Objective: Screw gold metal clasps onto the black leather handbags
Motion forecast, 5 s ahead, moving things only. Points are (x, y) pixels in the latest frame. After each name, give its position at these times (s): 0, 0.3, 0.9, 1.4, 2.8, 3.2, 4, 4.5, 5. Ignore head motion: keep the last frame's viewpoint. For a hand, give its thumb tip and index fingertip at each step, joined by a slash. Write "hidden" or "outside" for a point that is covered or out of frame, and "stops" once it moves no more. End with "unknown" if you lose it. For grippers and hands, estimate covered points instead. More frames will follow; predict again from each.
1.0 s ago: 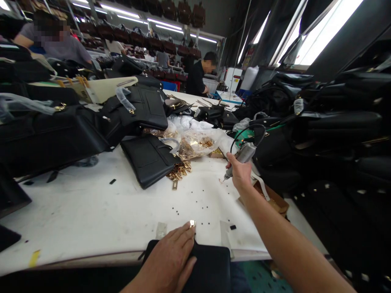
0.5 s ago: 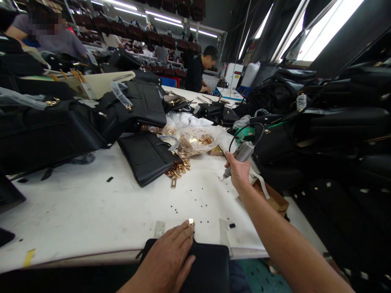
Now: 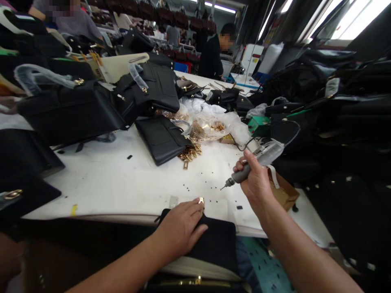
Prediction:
gray electric screwdriver: (257, 162) (242, 187) (238, 187) (236, 188) (236, 188) (237, 188) (233, 177) (226, 177) (217, 174)
black leather handbag: (202, 256) (199, 271) (198, 271) (197, 272) (197, 272) (198, 271) (197, 268) stops
right hand: (245, 151)/(247, 159) (234, 176)/(236, 184) (227, 176)/(230, 185) (226, 177)/(228, 186) (224, 178)/(228, 187) (224, 179)/(228, 186) (217, 170)/(221, 176) (205, 176)/(208, 183) (196, 179)/(201, 188)

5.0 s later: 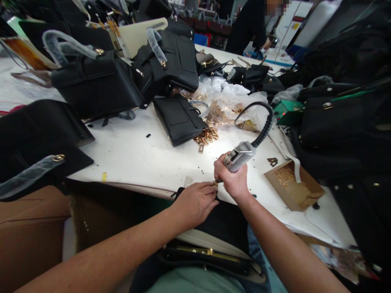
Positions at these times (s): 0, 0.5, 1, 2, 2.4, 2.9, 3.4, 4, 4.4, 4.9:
gray electric screwdriver: (237, 159) (277, 180) (266, 183) (264, 181) (263, 182) (263, 182) (263, 181) (271, 180) (267, 174) (255, 171)
right hand: (214, 161)/(218, 171) (257, 171)/(253, 179) (247, 175)/(246, 184) (242, 175)/(245, 182) (240, 176)/(244, 182) (241, 176)/(243, 183) (241, 176)/(243, 182) (250, 172)/(251, 180) (246, 166)/(247, 175) (231, 166)/(234, 173)

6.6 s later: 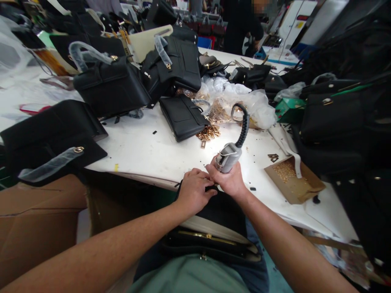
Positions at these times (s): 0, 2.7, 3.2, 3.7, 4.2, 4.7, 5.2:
black leather handbag: (183, 117) (183, 117) (183, 117) (183, 117) (177, 111) (157, 110) (147, 254)

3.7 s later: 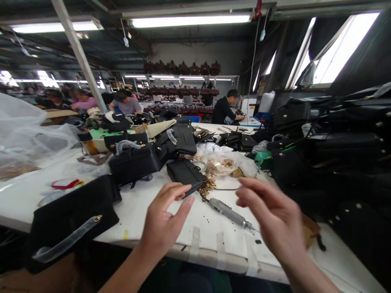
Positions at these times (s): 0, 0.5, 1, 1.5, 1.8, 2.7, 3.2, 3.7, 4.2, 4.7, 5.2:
black leather handbag: (185, 174) (184, 173) (176, 179) (185, 278) outside (217, 290) (214, 286) (219, 283) (225, 268) (210, 255) (205, 276)
left hand: (184, 203)/(185, 192) (185, 191)/(185, 180) (176, 194)/(164, 177) (165, 251)/(166, 237) (189, 269)/(192, 255) (208, 249)/(211, 233) (210, 243)/(210, 238) (214, 246)/(211, 249) (217, 253)/(205, 263) (208, 243)/(203, 253) (208, 240)/(207, 249)
right hand: (248, 208)/(241, 200) (205, 172)/(204, 177) (175, 175)/(176, 184) outside/(181, 272) (245, 250)/(248, 216) (225, 248)/(222, 254) (227, 242)/(224, 246) (225, 249)/(230, 260) (202, 199)/(201, 201) (185, 190)/(185, 191) (194, 199)/(193, 198)

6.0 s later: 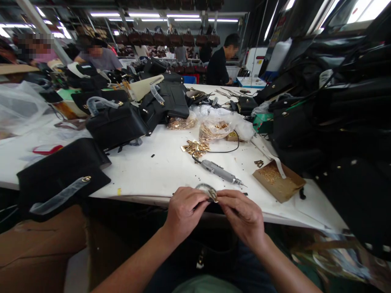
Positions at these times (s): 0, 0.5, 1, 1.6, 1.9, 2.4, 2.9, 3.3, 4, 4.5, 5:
gold metal clasp: (213, 196) (214, 198) (210, 195) (207, 191) (208, 191) (208, 189) (211, 187) stops
left hand: (208, 199)/(210, 200) (206, 202)/(209, 203) (206, 200)/(207, 198) (206, 194)/(210, 190) (206, 195)/(214, 192) (207, 191)/(211, 193) (209, 186)/(212, 189) (206, 194)/(213, 188) stops
right hand: (223, 204)/(215, 201) (226, 209)/(216, 203) (217, 198)/(212, 197) (213, 195)/(208, 192) (214, 194)/(207, 192) (213, 196)/(210, 190) (214, 194)/(211, 192) (215, 194)/(216, 182) (215, 196)/(213, 184) stops

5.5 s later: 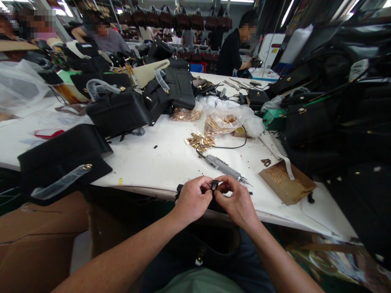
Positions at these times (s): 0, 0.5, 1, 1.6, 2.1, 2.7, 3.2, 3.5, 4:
black leather handbag: (205, 234) (205, 234) (199, 238) (192, 243) (201, 229) (202, 224) stops
gold metal clasp: (214, 186) (214, 183) (212, 186) (207, 200) (208, 185) (208, 182) stops
left hand: (208, 193)/(217, 187) (209, 191)/(213, 178) (211, 198)/(211, 191) (208, 210)/(203, 214) (207, 195)/(203, 196) (207, 199)/(209, 195) stops
right hand: (218, 193)/(215, 183) (218, 190)/(215, 183) (215, 186)/(215, 192) (207, 199)/(210, 206) (206, 183)/(209, 188) (210, 180)/(209, 185) (210, 180)/(210, 181) (209, 184)/(209, 181) (209, 185)/(210, 181)

